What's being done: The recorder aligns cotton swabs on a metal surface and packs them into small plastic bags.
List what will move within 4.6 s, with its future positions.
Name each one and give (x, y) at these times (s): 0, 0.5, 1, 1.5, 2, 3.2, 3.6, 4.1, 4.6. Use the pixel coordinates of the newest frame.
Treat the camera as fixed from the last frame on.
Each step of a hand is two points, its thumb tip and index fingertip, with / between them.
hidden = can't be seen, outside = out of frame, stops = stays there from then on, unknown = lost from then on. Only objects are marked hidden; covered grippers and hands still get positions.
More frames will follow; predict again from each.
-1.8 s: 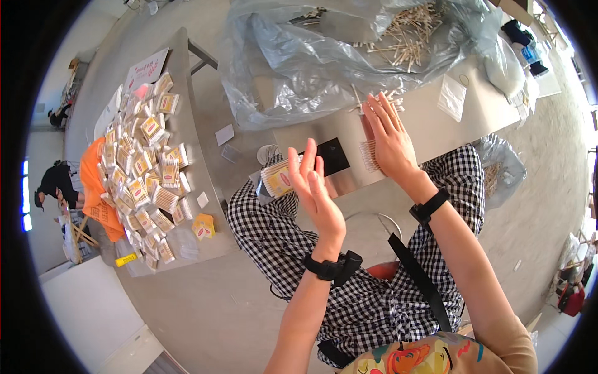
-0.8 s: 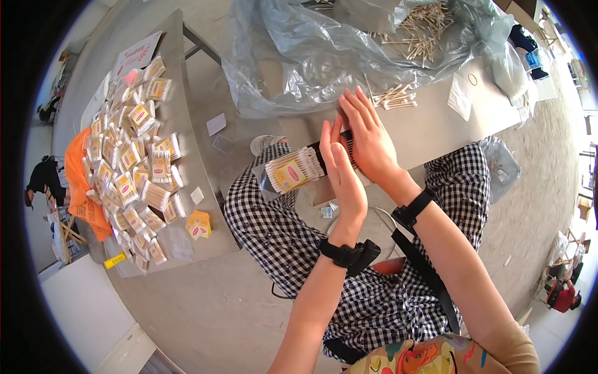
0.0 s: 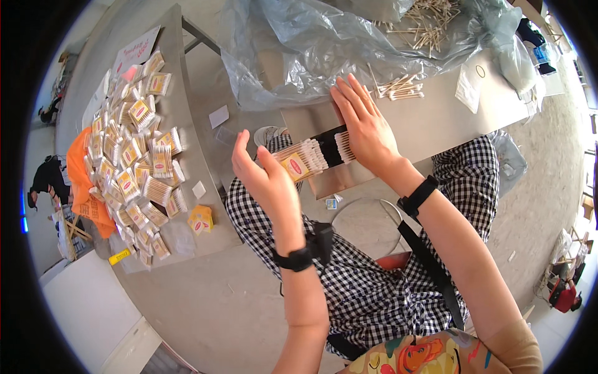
yellow-labelled packet of cotton swabs: (298, 163) (298, 162) (292, 166) (293, 166) (299, 165) (401, 212) (452, 165) (442, 152) (440, 156)
aligned bunch of cotton swabs: (348, 147) (330, 151) hidden hidden hidden hidden hidden hidden hidden
left hand: (263, 144)/(251, 134) (276, 137)/(286, 160) (279, 135)/(287, 150) (293, 183)/(278, 145) (300, 180)/(297, 146) (333, 176)/(320, 163) (405, 147)/(399, 133) (404, 143)/(401, 137) (394, 139)/(398, 135)
right hand: (350, 120)/(335, 89) (330, 121)/(316, 91) (297, 126)/(283, 100) (366, 117)/(346, 102) (317, 142)/(306, 120) (402, 194)/(378, 168) (428, 141)/(399, 129) (418, 139)/(396, 132) (417, 137)/(396, 129)

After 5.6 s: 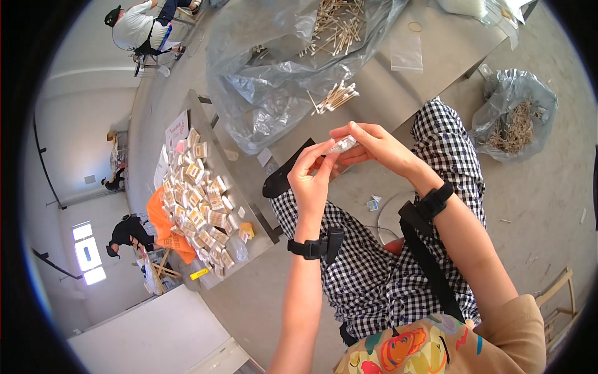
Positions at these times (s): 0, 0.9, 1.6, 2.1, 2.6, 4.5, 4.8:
left hand: (336, 154)/(333, 140) (335, 148)/(334, 141) (333, 146)/(338, 141) (343, 145)/(339, 133) (343, 144)/(338, 131) (342, 146)/(346, 141) (335, 147)/(340, 139)
right hand: (353, 120)/(334, 136) (345, 143)/(344, 141) (345, 137)/(346, 138) (349, 139)/(345, 131) (349, 135)/(348, 131) (347, 139)/(353, 137) (352, 135)/(353, 136)

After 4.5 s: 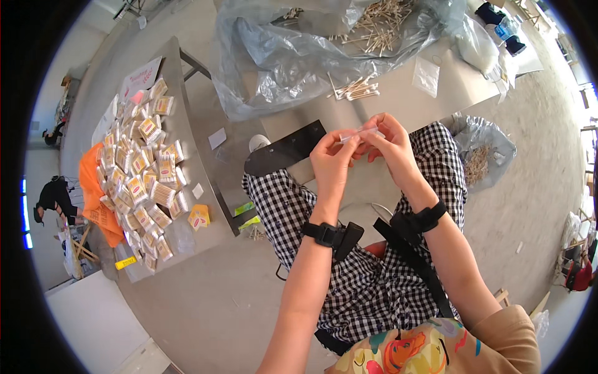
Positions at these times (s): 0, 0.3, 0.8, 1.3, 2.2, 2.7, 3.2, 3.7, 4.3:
yellow-labelled packet of cotton swabs: (360, 138) (357, 138) (356, 136) (357, 135) (360, 157) (379, 153) (377, 150) (364, 146) (365, 145)
left hand: (354, 137)/(355, 134) (346, 136)/(349, 130) (347, 136)/(347, 129) (350, 136)/(351, 130) (368, 155)/(364, 152) (371, 160)/(365, 159) (365, 156)/(359, 155) (364, 148)/(363, 141) (364, 146)/(365, 140)
right hand: (365, 130)/(367, 131) (368, 129)/(368, 131) (369, 126)/(360, 124) (366, 132)/(362, 130) (375, 149)/(377, 147) (394, 149)/(396, 146) (397, 134)/(397, 137) (375, 143)/(371, 139) (375, 143)/(371, 138)

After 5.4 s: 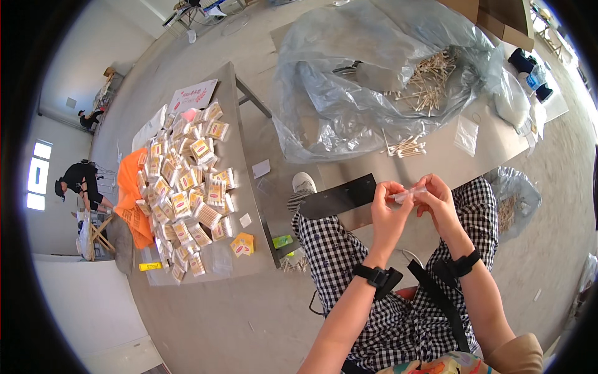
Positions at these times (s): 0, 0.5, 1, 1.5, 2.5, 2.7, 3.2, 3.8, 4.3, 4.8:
yellow-labelled packet of cotton swabs: (407, 196) (407, 193) (421, 193) (419, 198) hidden hidden hidden hidden hidden hidden
small empty clear plastic bag: (466, 135) (466, 135) (466, 135) (466, 135) (466, 135) (466, 135) (466, 135) (466, 135) (449, 188) (395, 270)
left hand: (409, 196)/(400, 189) (407, 193)/(401, 187) (414, 191)/(415, 183) (397, 201)/(398, 196) (323, 307)/(316, 307) (333, 344)/(330, 342) (340, 344)/(334, 340) (363, 295)/(363, 288) (410, 249)/(406, 242) (369, 285)/(379, 277)
right hand: (418, 190)/(420, 188) (424, 186)/(419, 181) (429, 185)/(425, 180) (449, 200)/(445, 186) (480, 267)/(483, 260) (472, 306)/(472, 299) (458, 286)/(459, 279) (440, 171)/(443, 158) (437, 225)/(435, 211) (401, 307)/(396, 297)

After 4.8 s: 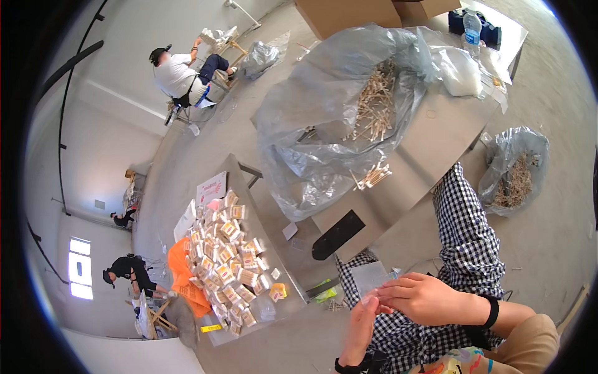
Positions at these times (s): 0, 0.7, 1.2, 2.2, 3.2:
small empty clear plastic bag: (370, 280) (363, 306) (364, 309) (371, 302) (322, 247)
left hand: (373, 298)/(383, 290) (377, 305)/(382, 299) (382, 304)/(382, 304) (382, 298)/(373, 290) (328, 257)/(315, 244)
right hand: (397, 310)/(390, 302) (388, 317)/(377, 303) (388, 309)/(377, 302) (388, 310)/(391, 299) (417, 287)/(414, 271)

